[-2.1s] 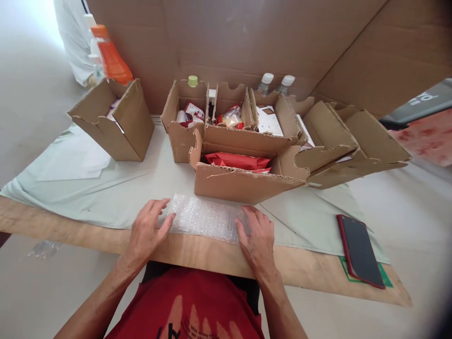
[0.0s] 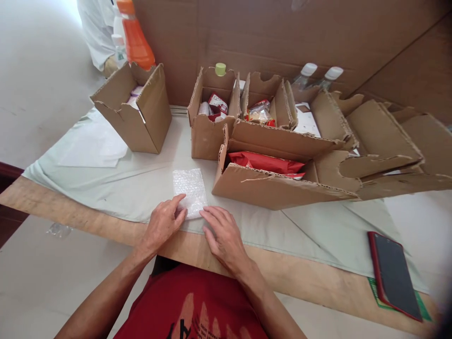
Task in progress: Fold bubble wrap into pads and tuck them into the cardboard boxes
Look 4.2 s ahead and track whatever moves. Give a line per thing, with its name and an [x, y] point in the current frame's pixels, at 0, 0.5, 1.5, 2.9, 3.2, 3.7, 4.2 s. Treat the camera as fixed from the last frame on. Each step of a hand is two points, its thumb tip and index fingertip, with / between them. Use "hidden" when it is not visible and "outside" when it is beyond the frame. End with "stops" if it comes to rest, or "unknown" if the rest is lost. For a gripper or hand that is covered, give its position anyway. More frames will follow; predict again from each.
short bubble wrap sheet: [190, 193] [192, 207] [185, 216] hidden hidden [235, 170] [235, 170]
cardboard box of red snack packets: [279, 174] [279, 174] [279, 174] [283, 177] [282, 176] [275, 173] [245, 217]
left hand: [182, 209]/[185, 195] [180, 219]/[185, 210] [176, 222]/[171, 207] [237, 183]/[251, 184] [239, 183]/[253, 181] [227, 191]/[209, 158] [202, 226]/[198, 218]
right hand: [207, 226]/[197, 214] [204, 219]/[197, 213] [202, 220]/[195, 216] [236, 172]/[239, 179] [234, 173]/[238, 180] [373, 212]/[371, 193] [304, 249]/[294, 231]

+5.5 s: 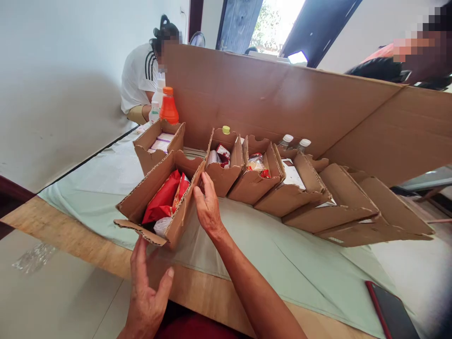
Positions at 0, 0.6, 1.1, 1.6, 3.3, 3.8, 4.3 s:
cardboard box of red snack packets: [164, 202] [183, 177] [191, 159] stops
cardboard box of white and purple cartons: [159, 146] [159, 146] [159, 146] [160, 150] [272, 218] stops
long bubble wrap strip: hidden hidden [129, 170] [129, 170] [129, 170] [127, 170] [178, 227]
left hand: [169, 263]/[144, 238] [195, 226]/[181, 200] [202, 198]/[190, 175] [141, 239]/[142, 228] [210, 215]/[208, 196] [135, 184]/[135, 180] [191, 240]/[187, 248]
right hand: [195, 188]/[199, 172] [206, 202]/[201, 195] [203, 209]/[198, 205] [160, 163]/[160, 145] [296, 251]/[304, 240] unknown

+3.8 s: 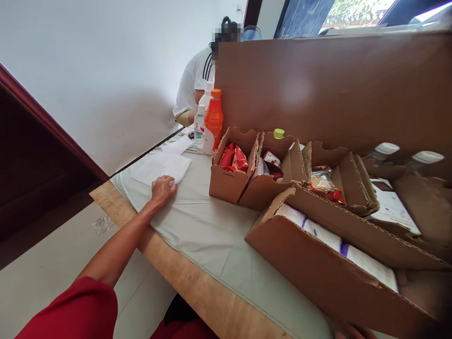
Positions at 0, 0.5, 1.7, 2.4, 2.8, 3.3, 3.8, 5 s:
cardboard box of white and purple cartons: [344, 267] [345, 270] [345, 270] [329, 249] stops
long bubble wrap strip: [169, 170] [208, 237] [263, 308] [263, 308] [258, 299] [265, 312] [265, 312] [214, 279]
left hand: [174, 184]/[175, 180] [222, 258]/[216, 264] [223, 249]/[219, 224] [264, 239]/[260, 226] [273, 324]/[285, 286] [228, 305]/[245, 282] [225, 285]/[236, 272] [205, 211]/[211, 205]

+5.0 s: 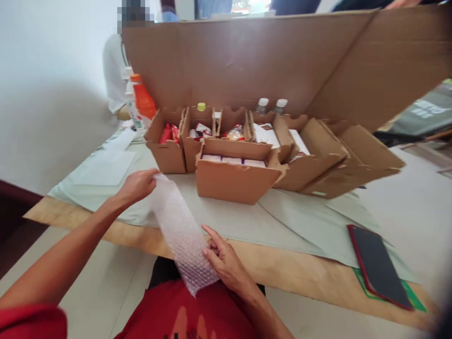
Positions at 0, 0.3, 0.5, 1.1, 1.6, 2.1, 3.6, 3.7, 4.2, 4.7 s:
long bubble wrap strip: [181, 231] [182, 219] [183, 219] [182, 217] [178, 225] [177, 211] [180, 218] [180, 221] [180, 221] [180, 246]
left hand: [155, 181]/[161, 175] [172, 190]/[178, 178] [173, 200]/[183, 191] [177, 199]/[180, 188] [160, 269]/[167, 251] [158, 210]/[162, 200] [161, 235]/[166, 223] [161, 233]/[166, 220] [165, 222]/[168, 212] [165, 234]/[169, 223]
right hand: [207, 249]/[201, 226] [211, 238]/[205, 228] [188, 222]/[183, 211] [205, 267]/[189, 255] [186, 261]/[179, 260] [183, 217]/[187, 199] [181, 228]/[174, 226] [182, 228]/[176, 225] [185, 233]/[178, 223] [185, 212]/[182, 202]

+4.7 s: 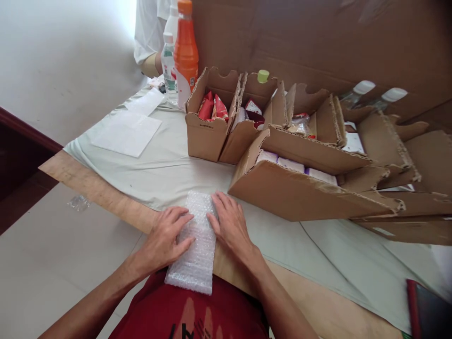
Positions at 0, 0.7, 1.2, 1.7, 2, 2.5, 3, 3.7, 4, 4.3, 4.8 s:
long bubble wrap strip: [196, 242] [265, 245] [268, 247] [240, 232] [237, 233] [236, 234] [239, 237] [237, 237] [240, 242] [247, 252] [415, 158]
left hand: [187, 234]/[193, 223] [190, 217]/[209, 222] [215, 229]/[222, 222] [215, 220]/[220, 199] [207, 220]/[215, 201] [207, 226]/[213, 202] [218, 226]/[225, 206] [226, 258]/[229, 228] [212, 241]/[206, 208] [214, 236]/[214, 223] [301, 147]/[305, 148]
right hand: [211, 212]/[210, 199] [318, 259]/[325, 251] [304, 268]/[313, 265] [262, 257]/[257, 247] [252, 251]/[247, 242] [257, 250]/[251, 244] [259, 245]/[251, 236] [263, 239]/[265, 241] [267, 247]/[273, 252] [285, 264]/[292, 268] [449, 188]/[449, 190]

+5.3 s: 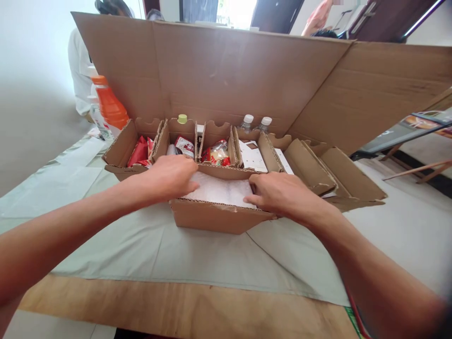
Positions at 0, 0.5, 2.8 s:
cardboard box of white and purple cartons: [222, 203] [222, 203] [53, 224]
left hand: [193, 186]/[187, 184] [200, 184]/[200, 186] unknown
right hand: [252, 195]/[261, 194] [269, 183]/[261, 184] [120, 207]/[124, 194]

